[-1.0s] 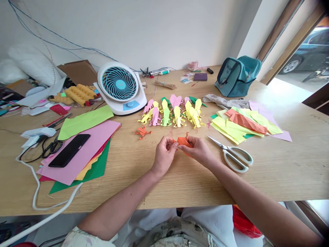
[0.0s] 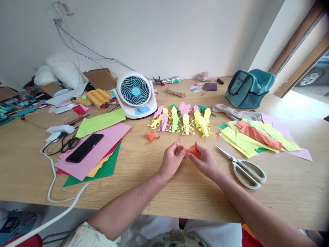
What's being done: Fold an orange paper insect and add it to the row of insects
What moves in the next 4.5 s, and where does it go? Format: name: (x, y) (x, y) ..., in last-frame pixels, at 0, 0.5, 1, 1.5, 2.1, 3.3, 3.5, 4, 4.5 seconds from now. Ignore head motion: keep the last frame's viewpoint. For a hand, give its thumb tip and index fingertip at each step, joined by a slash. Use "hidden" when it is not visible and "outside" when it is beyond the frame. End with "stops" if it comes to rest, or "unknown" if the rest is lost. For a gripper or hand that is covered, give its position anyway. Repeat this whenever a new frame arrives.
left hand: (189, 149)/(185, 152) (188, 150)/(186, 147) (187, 149)/(184, 144) (188, 150)/(185, 145) (186, 149)/(185, 145) (186, 149)/(184, 144) (186, 149)/(183, 143) (185, 150)/(190, 150) (185, 150)/(190, 150)

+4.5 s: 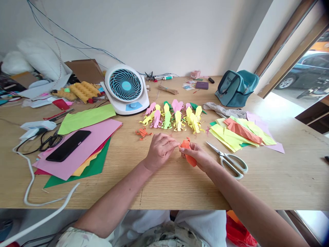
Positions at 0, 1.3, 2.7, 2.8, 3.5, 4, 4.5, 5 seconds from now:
left hand: (176, 145)/(181, 145) (178, 146)/(178, 149) (178, 146)/(176, 150) (178, 145)/(178, 148) (178, 146)/(176, 149) (179, 147)/(182, 149) (180, 149)/(182, 150) (178, 147)/(179, 149)

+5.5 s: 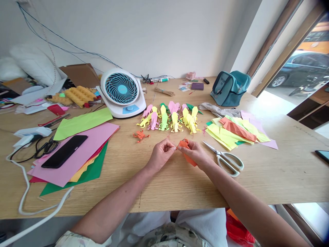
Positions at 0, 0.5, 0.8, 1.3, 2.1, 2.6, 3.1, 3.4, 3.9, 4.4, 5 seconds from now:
left hand: (176, 148)/(174, 150) (178, 147)/(173, 147) (175, 148)/(177, 141) (175, 147)/(179, 140) (176, 145)/(176, 146) (175, 143)/(173, 145) (174, 145)/(170, 144) (174, 144)/(173, 143) stops

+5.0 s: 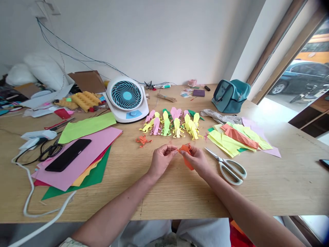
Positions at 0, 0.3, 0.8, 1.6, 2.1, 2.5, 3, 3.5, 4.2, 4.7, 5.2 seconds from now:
orange paper insect body: (186, 153) (186, 154) (186, 155) (181, 156) (179, 154) stops
right hand: (180, 150)/(182, 153) (180, 151)/(182, 154) (179, 151)/(182, 155) (180, 152)/(176, 146) (179, 153)/(177, 158) (180, 151)/(178, 154) (180, 150)/(180, 155) (179, 151)/(181, 152) stops

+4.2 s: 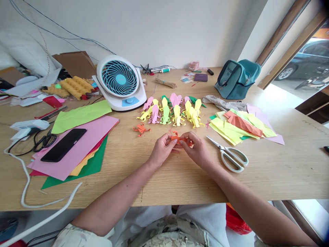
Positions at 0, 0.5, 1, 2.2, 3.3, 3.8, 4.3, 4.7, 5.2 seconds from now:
small orange folded paper piece: (141, 129) (141, 129) (141, 129) (141, 129) (141, 129) (142, 131) (162, 138) (167, 141) (169, 143)
left hand: (181, 139)/(177, 141) (180, 140)/(177, 140) (180, 140)/(176, 141) (178, 136)/(178, 140) (167, 132)/(168, 131) (139, 133)/(146, 129) (163, 141)/(165, 138) (167, 144)/(169, 139) (169, 146)/(171, 141)

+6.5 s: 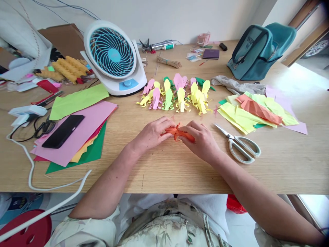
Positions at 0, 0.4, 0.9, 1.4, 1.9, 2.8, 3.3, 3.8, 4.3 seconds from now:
orange paper insect body: (185, 135) (186, 134) (188, 133) (187, 131) (187, 128) stops
small orange folded paper piece: (171, 130) (172, 130) (173, 131) (173, 130) (174, 129) (171, 123) (169, 125) (173, 129) (174, 126)
left hand: (174, 134)/(176, 130) (174, 133)/(179, 128) (176, 135)/(181, 128) (174, 134)/(180, 128) (176, 133)/(179, 126) (177, 131)/(175, 104) (175, 127)/(174, 120) (173, 133)/(179, 125) (170, 129)/(177, 122)
right hand: (180, 136)/(177, 132) (181, 135)/(179, 132) (181, 136)/(182, 130) (182, 134)/(183, 129) (186, 129)/(185, 126) (186, 126)/(184, 123) (181, 131)/(182, 125) (181, 132)/(181, 126) (183, 131)/(183, 126)

